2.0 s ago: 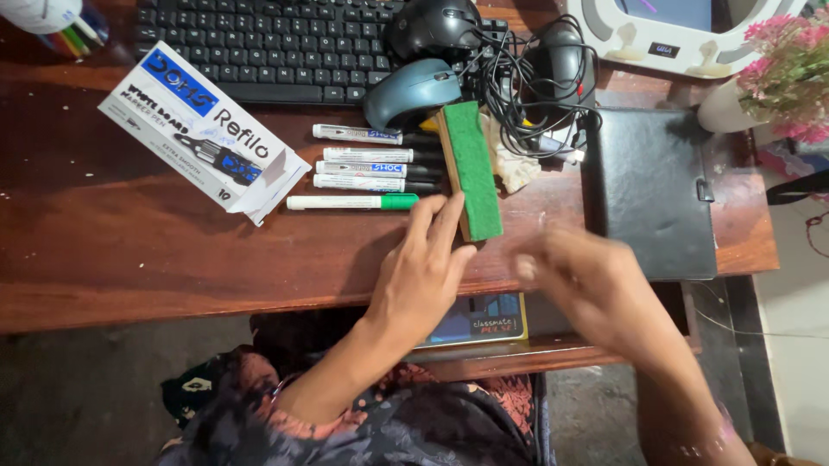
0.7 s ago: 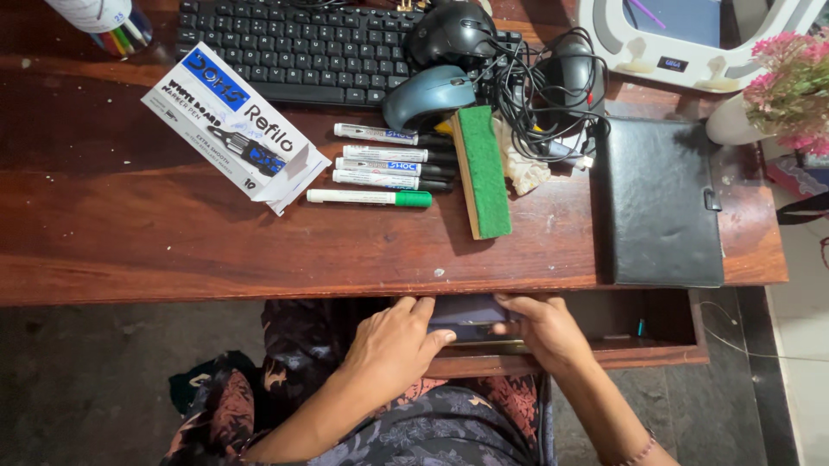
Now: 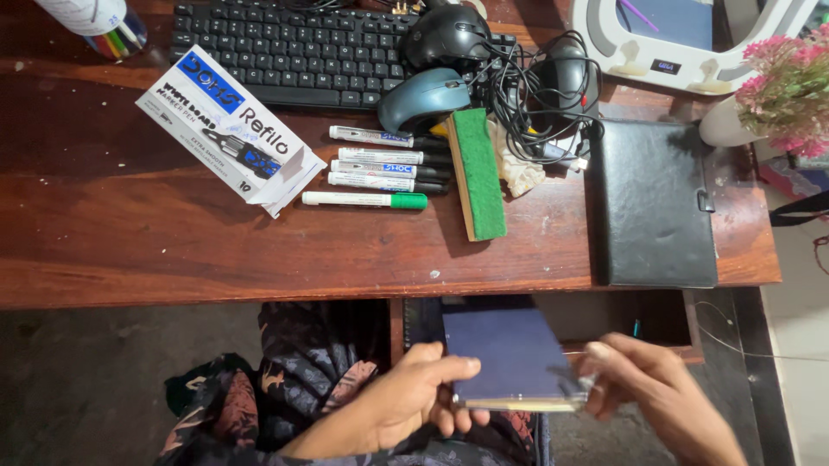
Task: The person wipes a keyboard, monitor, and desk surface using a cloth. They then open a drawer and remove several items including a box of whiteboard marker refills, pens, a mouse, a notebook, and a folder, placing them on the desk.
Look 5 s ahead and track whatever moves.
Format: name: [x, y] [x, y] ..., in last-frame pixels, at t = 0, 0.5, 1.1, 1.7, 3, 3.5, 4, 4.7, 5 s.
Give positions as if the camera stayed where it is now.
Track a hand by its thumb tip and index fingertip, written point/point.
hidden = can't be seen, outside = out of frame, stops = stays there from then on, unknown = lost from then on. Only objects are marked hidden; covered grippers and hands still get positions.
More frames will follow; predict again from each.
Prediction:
dark blue hardcover diary: [505, 351] [527, 375] [673, 197] [634, 174] stops
blue spiral notebook with cityscape cover: [421, 320] [421, 320] [421, 320] [421, 320] [517, 311] [531, 307] [534, 303] [547, 361] [556, 392]
left hand: [472, 365]/[477, 372] [472, 452]/[505, 383] [485, 366]/[477, 333] [482, 325]/[455, 322] [454, 338]/[432, 301] [482, 310]/[477, 302] [491, 300]/[493, 295] [495, 421]/[518, 414] unknown
right hand: [598, 346]/[584, 364] [612, 350]/[591, 305] [734, 174]/[749, 139] [559, 330]/[567, 328] [580, 293]/[569, 305] [596, 297]/[579, 310] [593, 305]/[580, 313] [629, 359]/[615, 337] [625, 415]/[622, 356]

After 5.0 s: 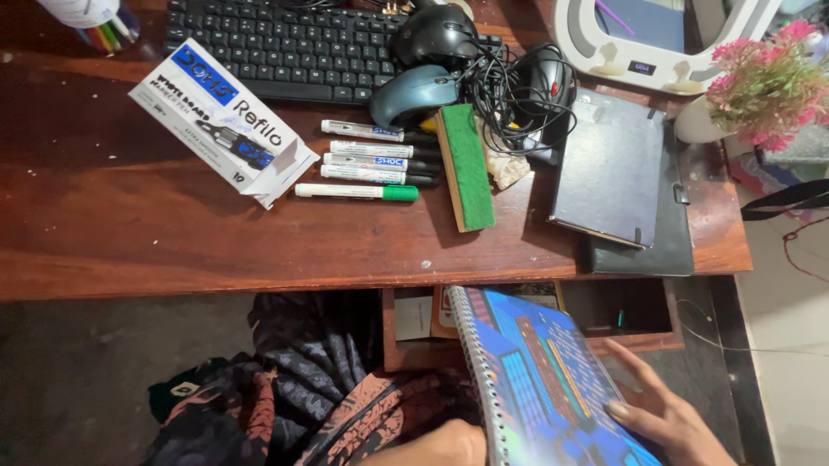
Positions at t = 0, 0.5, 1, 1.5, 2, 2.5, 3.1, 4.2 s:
blue spiral notebook with cityscape cover: [551, 386] [550, 330] [326, 110] [317, 112] stops
orange notebook with lighthouse cover: [447, 311] [447, 311] [447, 311] [447, 311] [447, 311] [516, 325] [534, 319] [674, 293]
right hand: [617, 405]/[611, 348] [658, 368]/[692, 280] [396, 122]/[397, 61] [407, 145]/[396, 117] [548, 337]/[530, 320] [553, 308]/[558, 292] [594, 300]/[581, 307] [728, 389]/[697, 355]

